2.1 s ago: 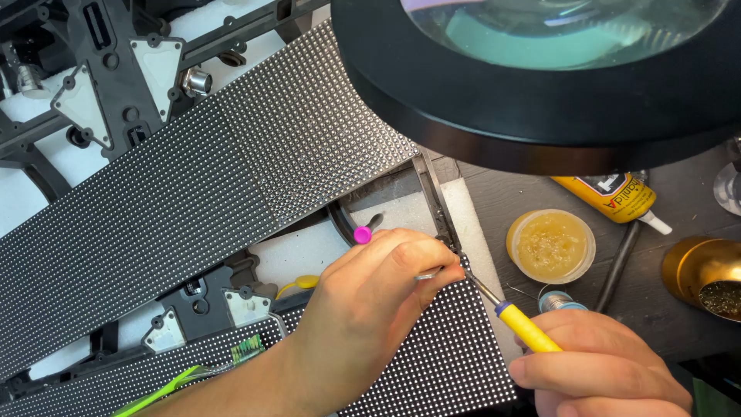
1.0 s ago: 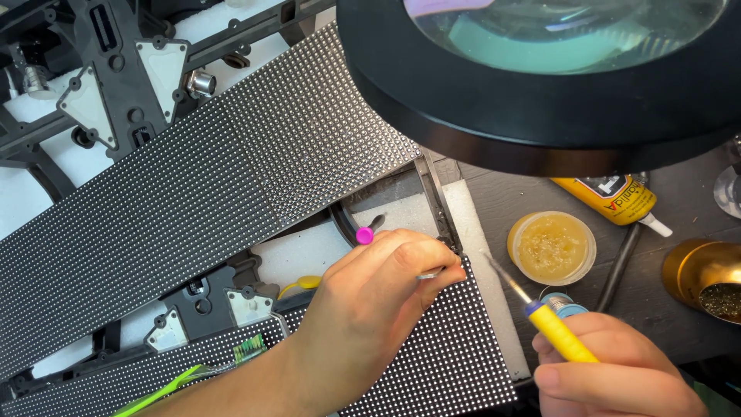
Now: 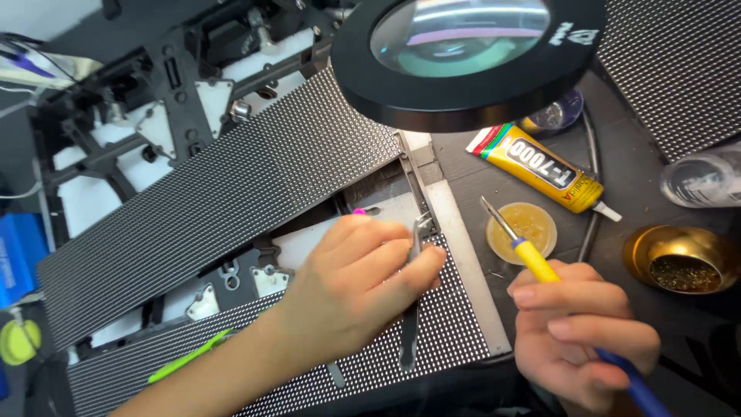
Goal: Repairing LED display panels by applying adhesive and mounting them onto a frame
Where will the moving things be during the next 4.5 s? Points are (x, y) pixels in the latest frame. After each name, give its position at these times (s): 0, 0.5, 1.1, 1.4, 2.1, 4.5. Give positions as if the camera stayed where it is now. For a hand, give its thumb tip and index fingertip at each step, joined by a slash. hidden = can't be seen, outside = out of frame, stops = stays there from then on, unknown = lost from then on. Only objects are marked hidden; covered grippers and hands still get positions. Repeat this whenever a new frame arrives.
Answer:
yellow and blue soldering iron: (558, 292) (593, 320) (594, 320) (588, 323) (607, 365) hidden
black tweezers: (412, 295) (425, 278) (426, 278) (426, 276) (358, 391) hidden
clear spray bottle: (703, 180) (703, 180) (703, 180) (703, 180) (703, 180) outside
left hand: (426, 282)/(436, 256) (444, 279)/(451, 264) (442, 286)/(449, 264) (436, 278)/(455, 258) outside/(436, 395) outside
right hand: (625, 384)/(572, 330) (646, 381)/(585, 328) (645, 384)/(581, 330) (639, 381)/(579, 329) outside/(577, 354) (710, 237)/outside

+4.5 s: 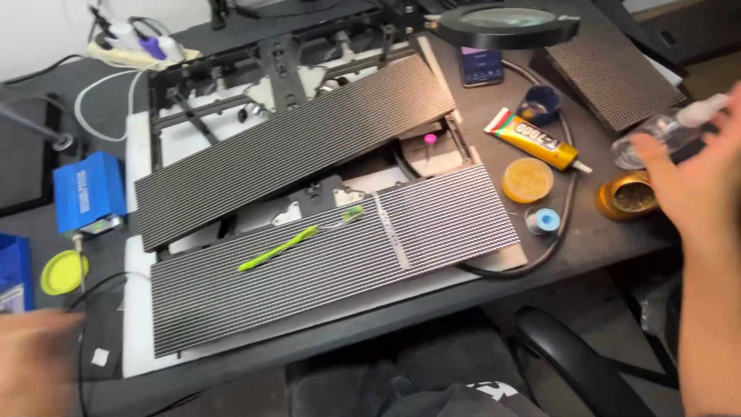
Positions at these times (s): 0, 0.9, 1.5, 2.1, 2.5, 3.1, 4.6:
green toothbrush: (301, 237) (304, 223) (419, 203) (463, 183) (467, 172) (472, 172) (465, 179)
clear spray bottle: (666, 134) (594, 167) (544, 190) (563, 186) (642, 197) (717, 129) (661, 135)
left hand: (47, 325)/(69, 319) (284, 239)/(276, 232) (414, 238)/(416, 199) (457, 228)/(464, 185) (456, 224)/(470, 175) (467, 228)/(477, 181) (459, 231)/(464, 189)

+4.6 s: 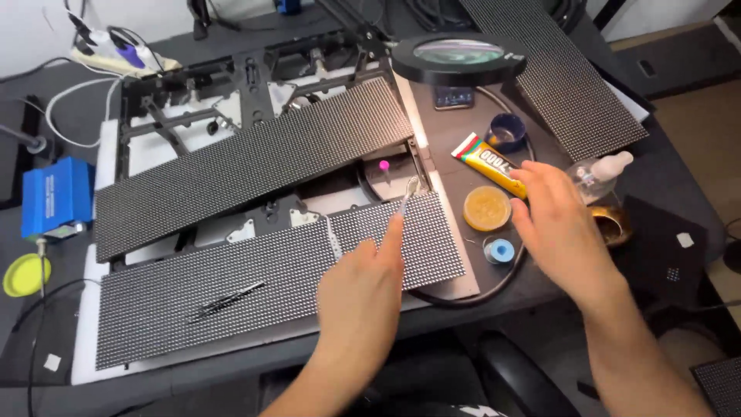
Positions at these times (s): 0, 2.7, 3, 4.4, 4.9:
black tweezers: (226, 301) (16, 316) hidden hidden hidden
green toothbrush: (402, 208) (48, 296) (60, 302) stops
yellow T-7000 glue tube: (492, 163) hidden (394, 326) (351, 301) (371, 174)
white glue cap: hidden hidden hidden (432, 316) (504, 257)
thin gray metal strip: (333, 243) (2, 319) hidden (164, 259) hidden
left hand: (388, 262)/(396, 219) (10, 334)/outside outside (381, 320)/(369, 274) (405, 179)/(389, 149)

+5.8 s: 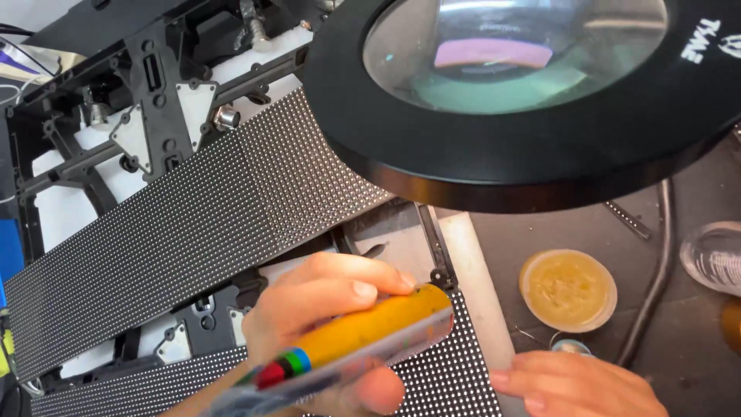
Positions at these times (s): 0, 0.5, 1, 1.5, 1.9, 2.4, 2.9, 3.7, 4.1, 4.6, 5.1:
yellow T-7000 glue tube: (342, 347) (345, 340) (370, 329) (389, 326) (402, 327) (408, 324) (406, 320) (405, 320) (400, 320) (398, 321) (393, 319)
left hand: (393, 396)/(368, 288) (388, 379)/(371, 285) (425, 373)/(387, 281) (443, 369)/(397, 281) (452, 374)/(399, 289) (454, 367)/(400, 288) (452, 360)/(399, 286) (450, 359)/(397, 284) (444, 360)/(397, 284) stops
right hand: (541, 416)/(518, 396) (519, 407)/(477, 361) (537, 411)/(518, 391) (554, 413)/(539, 394) (552, 416)/(539, 395) (545, 407)/(541, 390) (544, 411)/(536, 395) (540, 411)/(533, 397) (535, 410)/(530, 392) (538, 410)/(532, 396) (532, 405)/(515, 370)

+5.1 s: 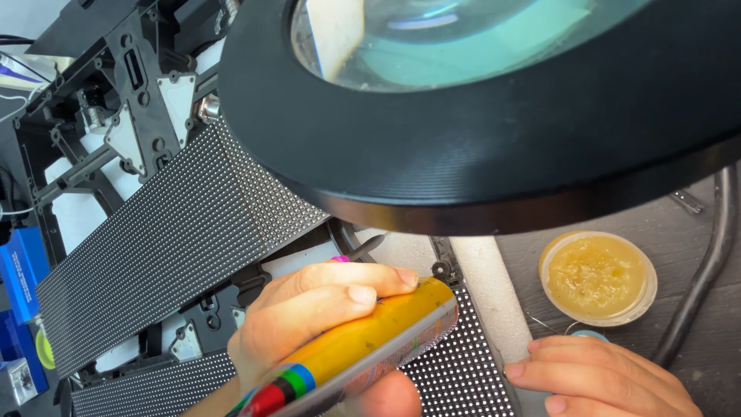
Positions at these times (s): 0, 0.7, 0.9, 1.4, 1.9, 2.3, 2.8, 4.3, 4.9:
yellow T-7000 glue tube: (353, 345) (360, 348) (356, 349) (306, 372) outside outside outside outside outside
left hand: (407, 399)/(362, 296) (418, 403)/(366, 300) (413, 404)/(362, 297) outside/(326, 306) unknown
right hand: (550, 413)/(529, 373) (555, 416)/(536, 387) (557, 414)/(533, 380) outside/(578, 406) outside outside outside outside outside

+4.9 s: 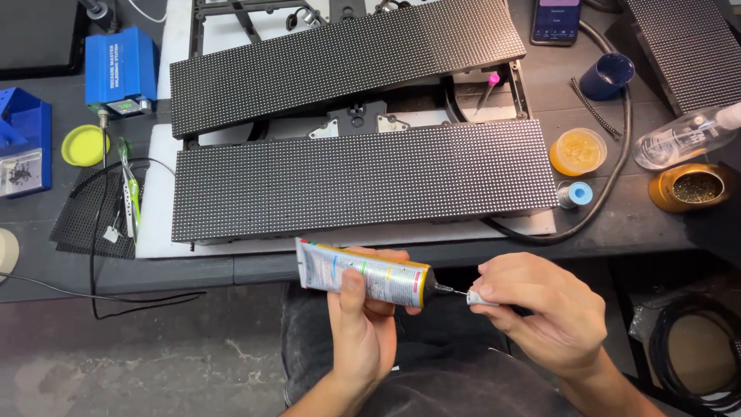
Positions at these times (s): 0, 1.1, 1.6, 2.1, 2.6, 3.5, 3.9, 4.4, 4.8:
yellow T-7000 glue tube: (364, 273) outside (22, 297) (52, 233) (68, 222) stops
black LED display panel: (362, 181) (362, 181) (362, 181) (362, 181) (362, 181) (381, 176) (384, 174) (384, 177) (387, 179)
left hand: (350, 272)/(379, 259) outside outside (8, 268)/(47, 220) (15, 265)/(48, 215) (391, 229)/(412, 129) (389, 225)/(414, 127) (389, 230)/(416, 127) (391, 232)/(418, 131)

